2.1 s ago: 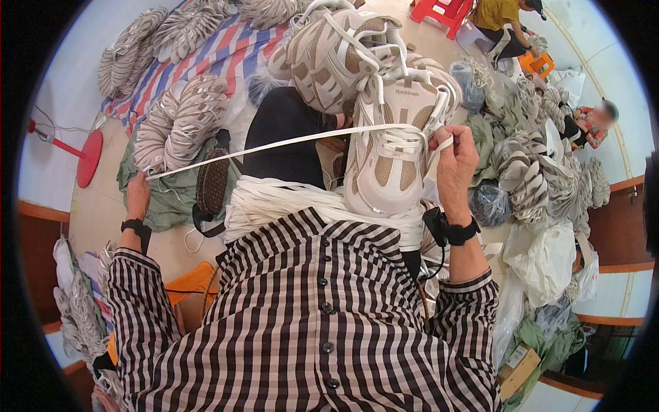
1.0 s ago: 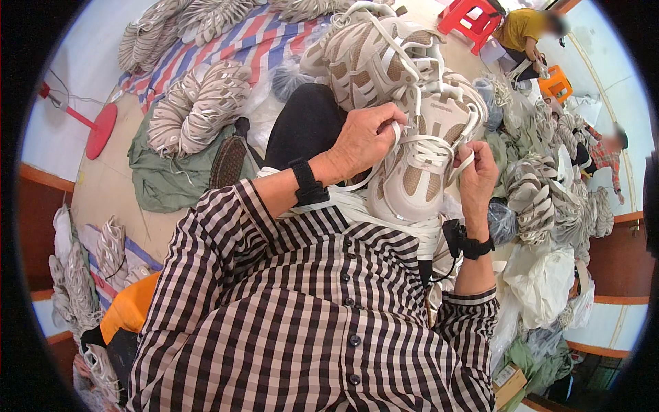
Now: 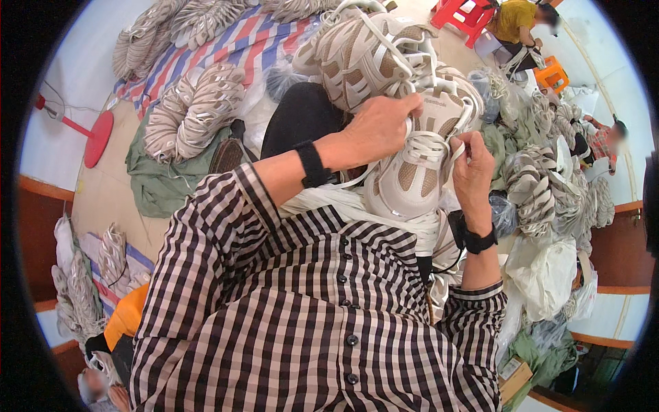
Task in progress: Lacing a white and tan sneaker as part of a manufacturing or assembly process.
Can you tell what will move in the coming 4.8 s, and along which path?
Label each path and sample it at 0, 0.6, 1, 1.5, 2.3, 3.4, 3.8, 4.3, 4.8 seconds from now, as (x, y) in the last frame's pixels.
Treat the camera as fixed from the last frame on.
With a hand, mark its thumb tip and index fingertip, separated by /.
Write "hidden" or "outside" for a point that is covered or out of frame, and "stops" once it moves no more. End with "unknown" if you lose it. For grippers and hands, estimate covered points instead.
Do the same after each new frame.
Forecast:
flat white shoelace: (424, 148) (415, 154) (414, 153) (411, 157) (421, 171) (425, 146) (431, 146) (430, 143) (429, 139)
left hand: (399, 120)/(415, 110) (404, 124)/(410, 119) (404, 126)/(404, 123) (403, 132)/(402, 127) (419, 261)/(433, 255) (440, 105)/(436, 95) (426, 133)/(421, 124) (424, 121)/(421, 120) (385, 107)/(380, 106)
right hand: (456, 142)/(461, 141) (450, 137)/(452, 134) (453, 151)/(449, 142) (442, 144)/(441, 141) (398, 107)/(409, 106) (442, 168)/(444, 168) (473, 143)/(479, 135) (487, 139)/(492, 131) (500, 138)/(494, 129)

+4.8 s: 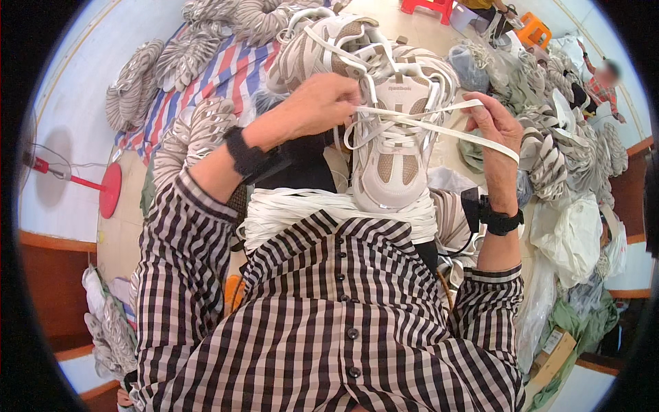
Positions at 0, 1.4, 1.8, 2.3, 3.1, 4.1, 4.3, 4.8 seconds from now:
white and tan sneaker upper: (394, 149) (387, 147) (387, 149) (390, 149) (389, 147) (402, 149) (408, 150) (400, 146)
flat white shoelace: (399, 126) (383, 123) (391, 129) (393, 127) (394, 122) (416, 119) (423, 123) (407, 126)
left hand: (349, 106)/(345, 107) (226, 107)/(229, 102) (371, 141)/(368, 132) (369, 129)/(367, 126) (359, 125)/(359, 121) (398, 114)/(407, 93) (397, 111)/(406, 97) (372, 105)/(378, 104)
right hand: (473, 104)/(465, 97) (428, 118)/(426, 115) (407, 155)/(418, 157) (443, 122)/(426, 109) (545, 107)/(526, 102) unknown

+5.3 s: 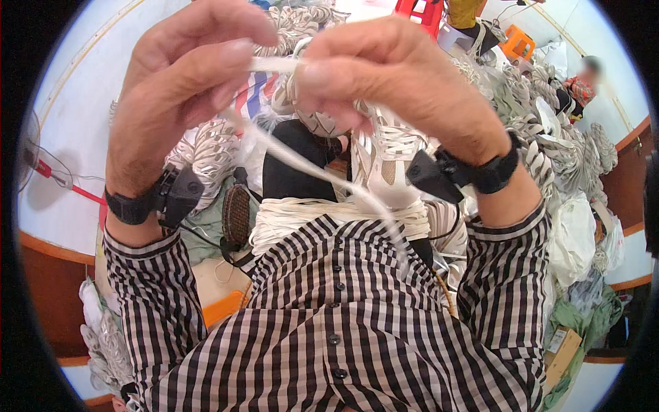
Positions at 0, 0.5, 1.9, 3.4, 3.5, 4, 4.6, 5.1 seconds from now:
flat white shoelace: (309, 165) (404, 125) (396, 141) (391, 146) (392, 146) (392, 145) (388, 145) (391, 137)
left hand: (243, 42)/(258, 43) (292, 129)/(291, 133) (389, 104)/(381, 98) (404, 104)/(399, 103) (405, 107)/(400, 103) (405, 106)/(397, 105) (379, 118)/(396, 106) (392, 102)/(389, 89)
right hand: (327, 56)/(316, 86) (535, 120)/(529, 139) (418, 127)/(412, 129) (409, 136)/(408, 130) (409, 134)/(411, 127) (407, 125)/(408, 122) (400, 131)/(398, 125) (289, 232)/(288, 226)

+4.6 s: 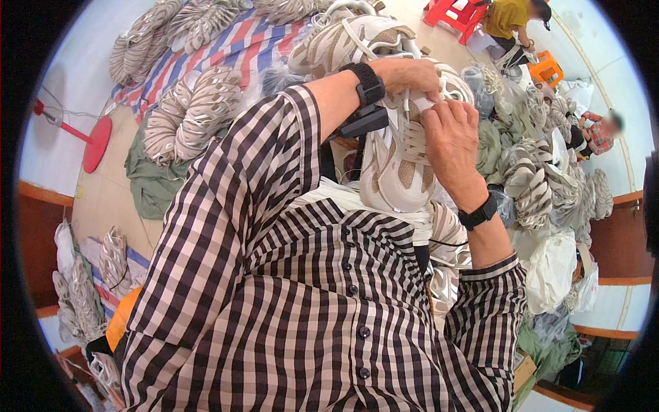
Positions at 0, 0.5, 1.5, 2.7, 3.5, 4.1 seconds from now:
flat white shoelace: (414, 138) (428, 134) (422, 135) (425, 129) (417, 127) (416, 129)
left hand: (407, 105)/(428, 98) (431, 93)/(430, 79) (388, 125)/(387, 124) (267, 124)/(268, 128) (189, 105)/(191, 104) (260, 122)/(272, 108)
right hand: (431, 126)/(431, 119) (289, 214)/(290, 207) (471, 147)/(471, 140) (480, 126)/(485, 126) (453, 128)/(452, 121) (436, 144)/(440, 137)

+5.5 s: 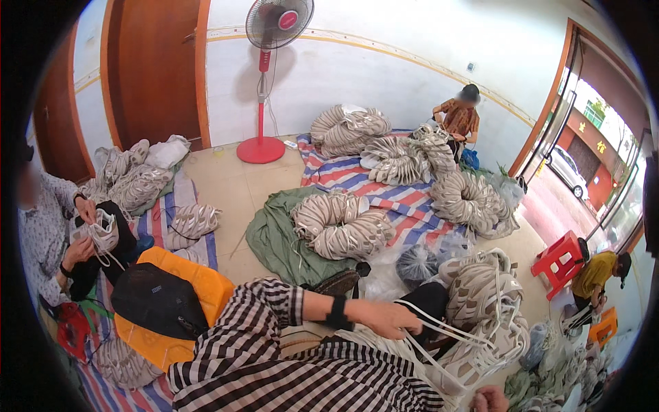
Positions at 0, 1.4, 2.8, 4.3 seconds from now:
flat white shoelace: (463, 338) (488, 359) (472, 365) (474, 361)
left hand: (402, 338)/(419, 336) (477, 358)/(473, 358) (479, 351)/(478, 347) (480, 341)/(479, 339)
right hand: (481, 397)/(480, 394) (506, 359)/(509, 355) (501, 339)/(504, 337) (501, 338)/(504, 337)

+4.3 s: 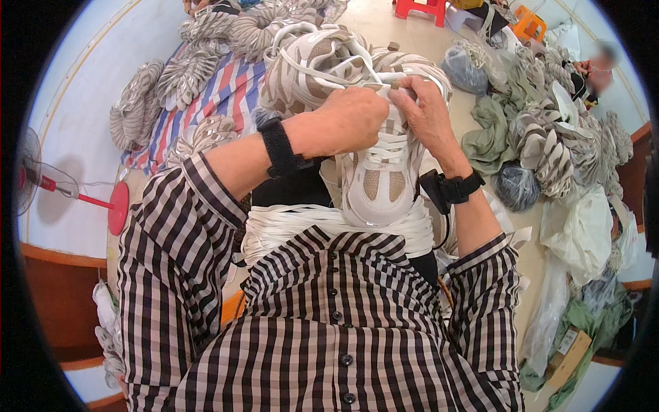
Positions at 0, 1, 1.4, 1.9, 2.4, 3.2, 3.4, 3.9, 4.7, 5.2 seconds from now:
white and tan sneaker upper: (383, 163) (383, 165) (384, 165) (383, 164) (380, 160) (384, 161) (385, 162) (381, 163) (150, 313) hidden
flat white shoelace: (388, 147) (393, 152) (394, 149) (392, 150) (384, 137) (391, 145) (392, 145) (402, 134) (171, 338) hidden
left hand: (366, 124)/(365, 121) (389, 116)/(381, 117) (388, 117)/(386, 118) (388, 119)/(388, 119) (361, 112)/(364, 112) (378, 122)/(386, 123) (379, 120)/(385, 117) (378, 124)/(385, 122) outside/(75, 93) (111, 185)/(116, 113)
right hand: (391, 95)/(399, 90) (405, 100)/(407, 85) (416, 121)/(416, 108) (409, 127)/(411, 121) (488, 148)/(487, 139) (442, 148)/(441, 145) (419, 141)/(422, 140) (515, 148)/(513, 143) (513, 317)/(607, 121) (556, 247)/(613, 76)

